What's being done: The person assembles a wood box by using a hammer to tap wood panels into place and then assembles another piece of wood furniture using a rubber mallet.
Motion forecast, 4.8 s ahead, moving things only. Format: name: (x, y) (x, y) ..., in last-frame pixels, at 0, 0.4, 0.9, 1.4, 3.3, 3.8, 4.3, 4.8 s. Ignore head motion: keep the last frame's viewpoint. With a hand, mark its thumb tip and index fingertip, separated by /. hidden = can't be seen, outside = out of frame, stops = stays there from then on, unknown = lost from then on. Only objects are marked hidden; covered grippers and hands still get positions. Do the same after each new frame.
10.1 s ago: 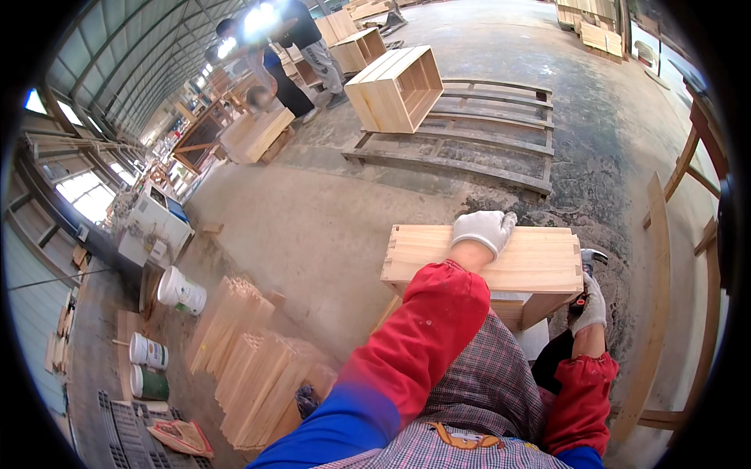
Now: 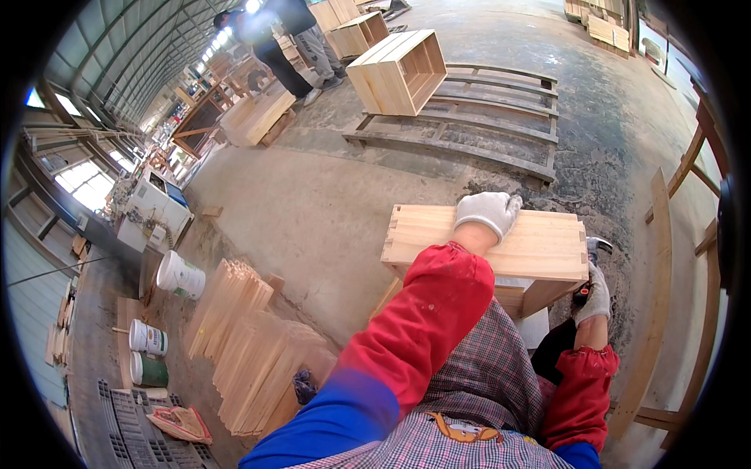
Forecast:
claw hammer with black and red handle: (590, 269) (636, 259) (633, 266) (619, 280) (628, 271) (616, 269) (627, 260) (629, 261)
left hand: (517, 199)/(504, 210) (525, 214)/(522, 199) (543, 224)/(527, 189) (548, 228)/(534, 194) (549, 223)/(536, 201) (547, 224)/(535, 205) (546, 224)/(534, 205) (537, 221)/(528, 200)
right hand: (590, 261)/(588, 256) (634, 273)/(639, 250) (624, 298)/(629, 266) (618, 303)/(621, 276) (628, 296)/(628, 263) (619, 289)/(621, 260) (623, 281)/(628, 251) (626, 287)/(629, 259)

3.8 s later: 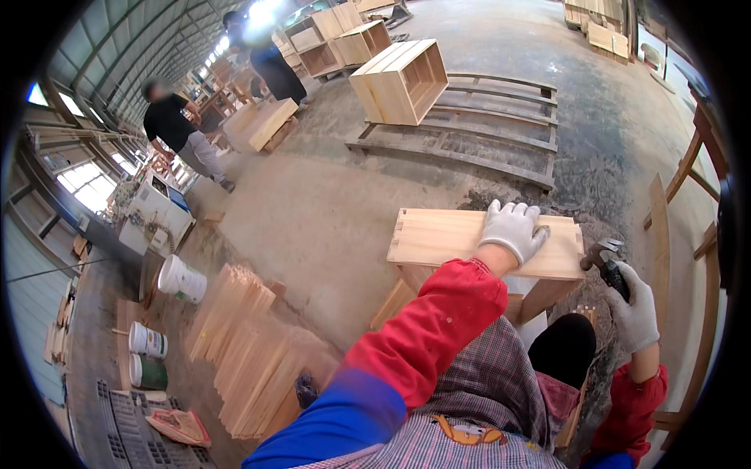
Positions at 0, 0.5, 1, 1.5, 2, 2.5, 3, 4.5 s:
claw hammer with black and red handle: (611, 272) (622, 263) (624, 264) (618, 264) (613, 249) (604, 261) (611, 253) (605, 237)
right hand: (615, 291)/(617, 263) (619, 283)/(623, 254) (621, 289)/(624, 262) (614, 285)/(618, 266) (610, 269)/(613, 250) (602, 277)/(605, 255) (606, 271)/(613, 250) (603, 250)/(607, 232)

